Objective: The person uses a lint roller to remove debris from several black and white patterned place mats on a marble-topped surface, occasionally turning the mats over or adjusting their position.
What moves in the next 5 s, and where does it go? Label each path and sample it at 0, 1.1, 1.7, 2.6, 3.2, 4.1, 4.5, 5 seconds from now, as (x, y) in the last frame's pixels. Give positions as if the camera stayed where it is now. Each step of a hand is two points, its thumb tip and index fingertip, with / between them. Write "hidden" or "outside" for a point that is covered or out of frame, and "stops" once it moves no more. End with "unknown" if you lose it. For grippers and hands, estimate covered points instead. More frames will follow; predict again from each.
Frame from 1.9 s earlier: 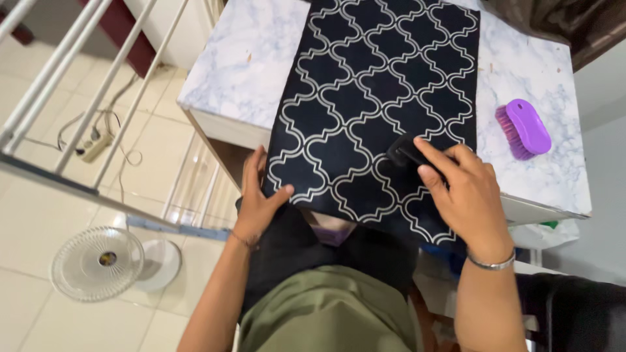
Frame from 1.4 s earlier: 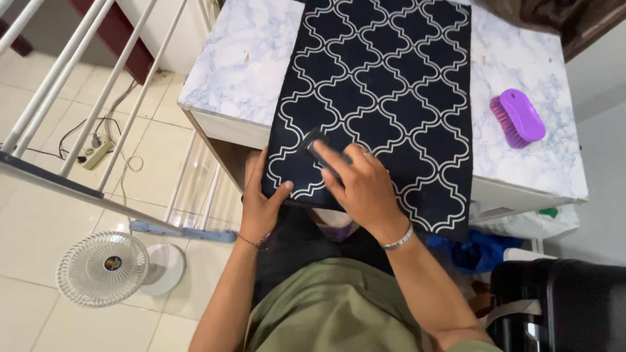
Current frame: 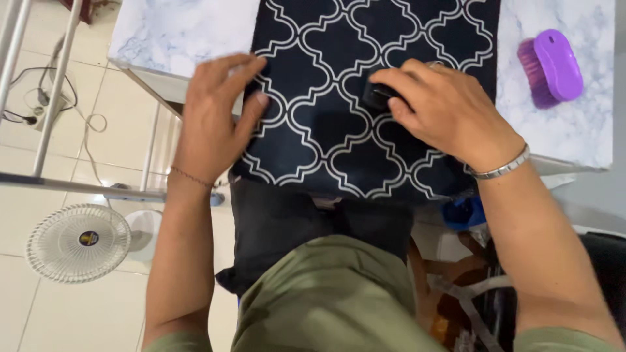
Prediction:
black lint remover: (383, 95) (451, 64) (386, 9) outside (334, 5) outside (326, 49) outside
left hand: (261, 98)/(259, 63) (318, 72)/(312, 28) (301, 53)/(278, 12) (282, 42)/(280, 20) (339, 8)/outside (294, 11)/outside (323, 57)/(330, 28) outside
right hand: (392, 102)/(377, 77) (457, 80)/(455, 46) (387, 47)/outside outside outside outside (402, 4)/outside (399, 5)/outside

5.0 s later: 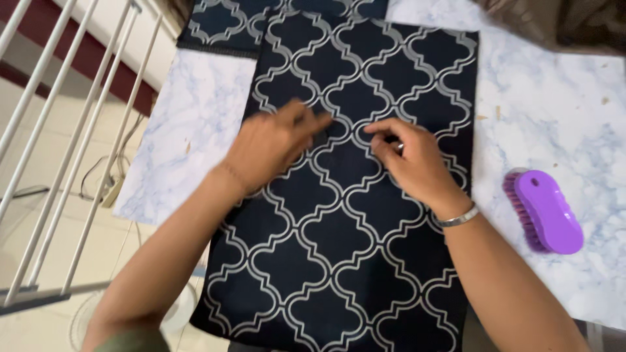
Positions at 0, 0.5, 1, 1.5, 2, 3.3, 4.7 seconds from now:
black lint remover: (305, 137) (282, 150) (283, 199) (297, 107) (285, 199) (230, 113) (323, 213)
left hand: (309, 142)/(332, 119) (279, 158)/(300, 121) (286, 210)/(309, 168) (297, 112)/(305, 95) (309, 218)/(299, 163) (243, 183)/(237, 155) (248, 179)/(245, 155)
right hand: (371, 145)/(367, 132) (372, 146)/(367, 133) (373, 146)/(369, 133) (379, 144)/(372, 131) (331, 196)/(326, 157) (271, 136)/(268, 95) (345, 231)/(328, 190)

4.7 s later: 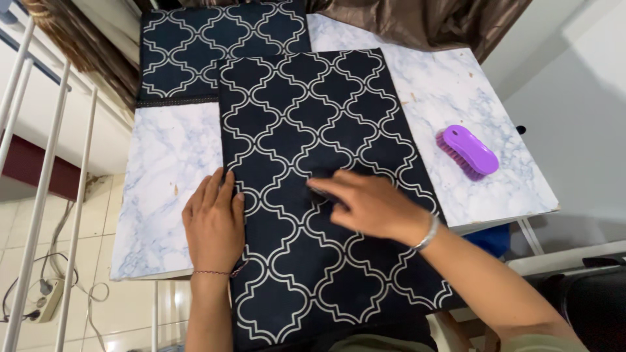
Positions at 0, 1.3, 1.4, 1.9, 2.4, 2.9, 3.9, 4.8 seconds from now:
black place mat with white lattice pattern: (316, 170) (307, 175) (284, 176) (220, 187) (300, 156) (287, 164) stops
black lint remover: (324, 193) (425, 83) (425, 82) (429, 100) stops
left hand: (239, 195)/(229, 174) (217, 150)/(204, 132) (190, 163)/(174, 148) (128, 240)/(101, 234) (244, 266)/(246, 267) (238, 247)/(228, 238) (165, 155)/(148, 144) (275, 130)/(266, 103)
right hand: (340, 213)/(314, 183) (409, 101)/(420, 81) (412, 98)/(422, 77) (339, 150)/(343, 139) (340, 73)/(337, 65) (295, 159)/(288, 133) (287, 189)/(278, 156) (332, 136)/(332, 111)

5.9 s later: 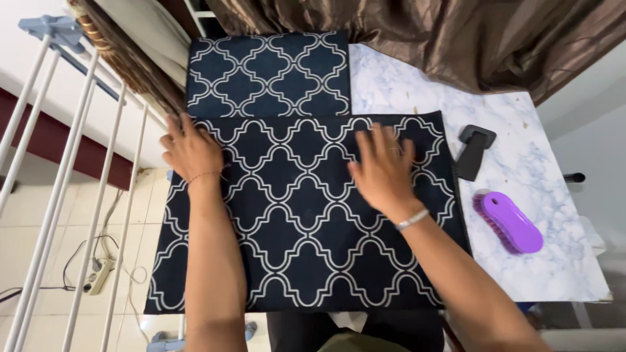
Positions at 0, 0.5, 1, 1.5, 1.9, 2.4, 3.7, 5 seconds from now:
purple scrub brush: (510, 222) (510, 222) (510, 222) (510, 222) (509, 221) (410, 267) (282, 144) (169, 126)
left hand: (204, 130)/(182, 114) (191, 134)/(170, 123) (195, 136)/(173, 124) (217, 138)/(192, 115) (333, 190)/(319, 157) (321, 251)/(323, 226) (243, 247)/(231, 223) (240, 248)/(229, 228)
right hand: (352, 164)/(363, 134) (217, 148)/(207, 123) (351, 145)/(360, 116) (386, 211)/(401, 179) (491, 229)/(514, 201) (392, 274)/(377, 251) (295, 155)/(269, 135) (195, 140)/(160, 128)

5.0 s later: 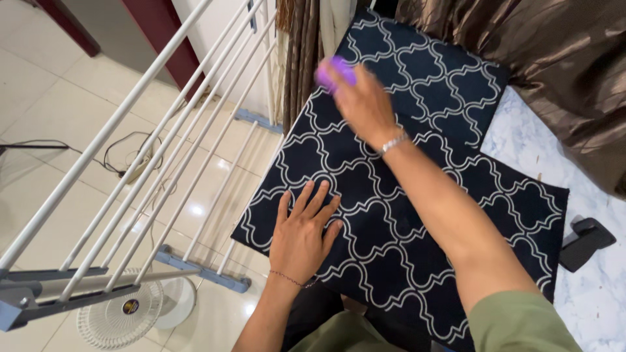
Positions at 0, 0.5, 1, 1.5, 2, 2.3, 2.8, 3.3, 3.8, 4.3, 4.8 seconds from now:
purple scrub brush: (338, 75) (358, 111) (450, 135) (453, 184) (423, 194) (456, 153) (457, 194) (400, 257) (417, 179) (438, 159) (421, 191)
right hand: (336, 97)/(319, 71) (362, 124)/(341, 102) (439, 149)/(433, 120) (452, 200)/(437, 172) (419, 205)/(406, 180) (446, 164)/(446, 132) (451, 207)/(440, 183) (396, 269)/(376, 248) (407, 195)/(402, 170) (433, 171)/(428, 137) (428, 203)/(414, 176)

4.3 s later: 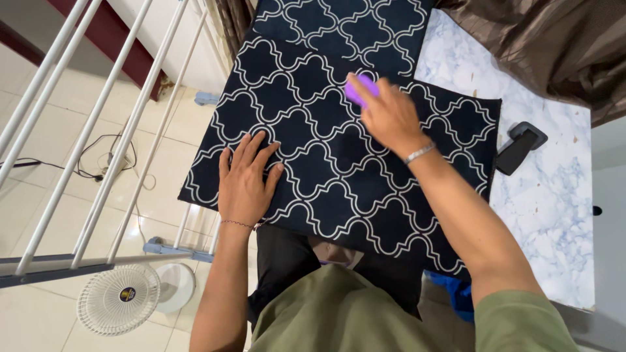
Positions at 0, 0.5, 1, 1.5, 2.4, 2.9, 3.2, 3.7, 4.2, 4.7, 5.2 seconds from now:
purple scrub brush: (364, 93) (353, 127) (316, 187) (472, 109) (423, 227) (537, 195) (527, 200) (370, 219) (281, 95) (319, 211) (328, 177)
left hand: (281, 165)/(276, 143) (281, 165)/(275, 145) (271, 160)/(276, 143) (276, 161)/(276, 145) (366, 198)/(359, 163) (431, 283)/(440, 248) (375, 238)/(377, 208) (265, 195)/(265, 174) (259, 199)/(260, 178) (266, 203)/(262, 182) (315, 188)/(340, 161)
right hand: (366, 107)/(349, 72) (365, 138)/(343, 114) (309, 199)/(295, 185) (458, 114)/(461, 92) (409, 232)/(410, 211) (525, 201)/(553, 172) (515, 212)/(545, 179) (363, 236)/(338, 210) (271, 106)/(259, 81) (319, 232)/(286, 213) (386, 165)/(368, 137)

